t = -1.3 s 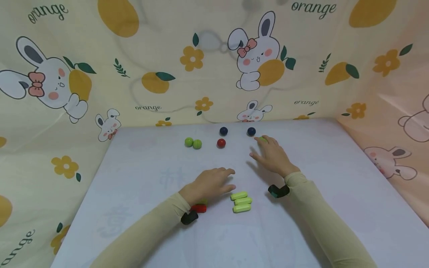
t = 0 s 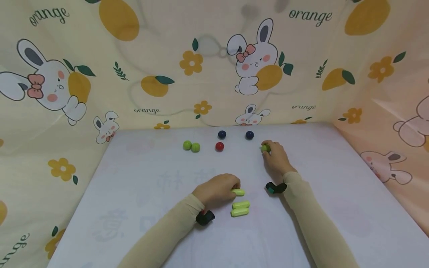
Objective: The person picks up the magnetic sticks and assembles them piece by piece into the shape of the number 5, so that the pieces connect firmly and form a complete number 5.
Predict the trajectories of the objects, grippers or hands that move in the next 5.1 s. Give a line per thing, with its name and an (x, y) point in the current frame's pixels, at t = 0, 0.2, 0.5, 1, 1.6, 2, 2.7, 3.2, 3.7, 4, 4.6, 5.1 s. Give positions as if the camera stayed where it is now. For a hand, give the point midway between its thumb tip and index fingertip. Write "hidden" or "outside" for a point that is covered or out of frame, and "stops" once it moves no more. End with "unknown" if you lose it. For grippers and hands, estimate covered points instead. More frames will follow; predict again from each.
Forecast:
green magnetic ball: (265, 148) (266, 149) (265, 149) (251, 157) (241, 160) (234, 163) (231, 167) stops
light green magnetic stick: (237, 193) (236, 185) (232, 172) (222, 167) stops
left hand: (240, 193) (241, 188) (237, 174) (227, 168) (227, 166) (227, 167) (225, 167) (225, 167) (214, 159) (202, 156) (190, 149) (191, 142)
right hand: (267, 147) (268, 148) (266, 149) (253, 156) (245, 159) (238, 163) (233, 167) stops

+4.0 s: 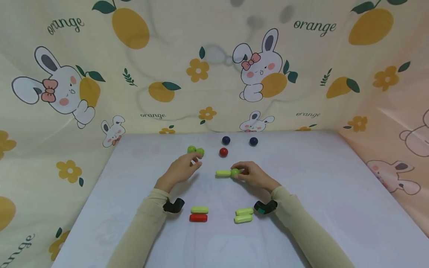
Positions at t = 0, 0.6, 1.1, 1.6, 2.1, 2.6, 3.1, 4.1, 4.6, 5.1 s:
green magnetic ball: (192, 150) (192, 150) (191, 150) (191, 150) (187, 152) (183, 158) (194, 166) (212, 173) stops
left hand: (206, 161) (195, 153) (195, 147) (196, 149) (192, 151) (189, 157) (199, 166) (216, 171) (215, 170) (207, 176)

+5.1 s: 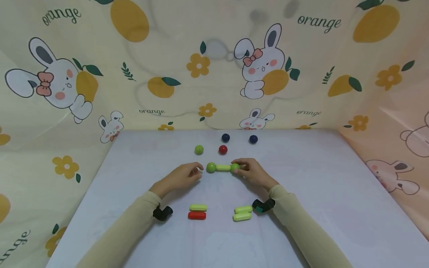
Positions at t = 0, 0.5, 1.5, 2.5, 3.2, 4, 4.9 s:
light green magnetic stick: (198, 208) (198, 208) (199, 208) (203, 195) (214, 188) (211, 181) (211, 179)
left hand: (206, 173) (204, 184) (204, 205) (210, 196) (218, 188) (215, 180) (216, 178)

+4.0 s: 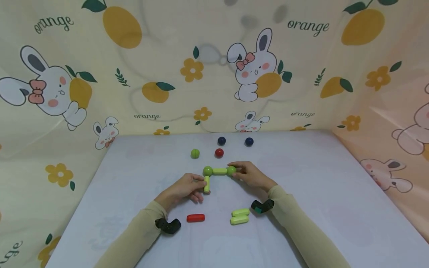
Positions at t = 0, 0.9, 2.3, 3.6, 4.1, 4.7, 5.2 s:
dark blue magnetic ball: (249, 141) (249, 141) (249, 141) (249, 141) (248, 147) (246, 153) (235, 159)
right hand: (234, 170) (234, 170) (235, 169) (253, 140) (252, 145) (249, 150) (238, 158)

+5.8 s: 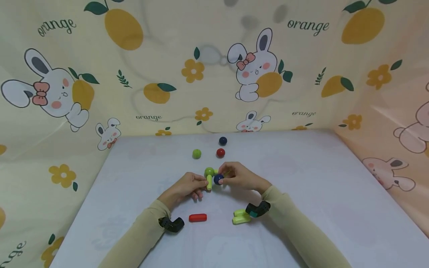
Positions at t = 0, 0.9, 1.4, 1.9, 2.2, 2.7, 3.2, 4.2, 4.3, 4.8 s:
light green magnetic stick: (216, 172) (216, 172) (220, 170) (221, 169) stops
dark blue magnetic ball: (219, 179) (211, 193) (209, 193) (210, 190) stops
light green magnetic stick: (240, 213) (240, 213) (240, 213) (240, 213) (240, 213) (240, 213) (240, 213) (244, 209) (243, 209) (242, 194)
right hand: (222, 178) (214, 192) (214, 190) (215, 188) (217, 185) (217, 184) (233, 184) (249, 207) (249, 208) (246, 194)

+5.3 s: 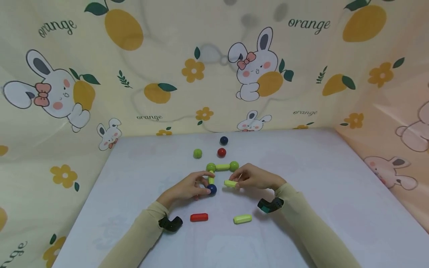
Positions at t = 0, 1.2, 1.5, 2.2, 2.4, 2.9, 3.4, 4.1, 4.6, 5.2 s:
light green magnetic stick: (232, 184) (226, 189) stops
dark blue magnetic ball: (224, 140) (224, 140) (224, 140) (224, 140) (224, 140) (224, 140) (224, 140) (224, 140) (224, 140) (234, 143)
right hand: (236, 184) (230, 189) (229, 189) (227, 188) (227, 188) (228, 183) (238, 165) (235, 142) (228, 141) (236, 143)

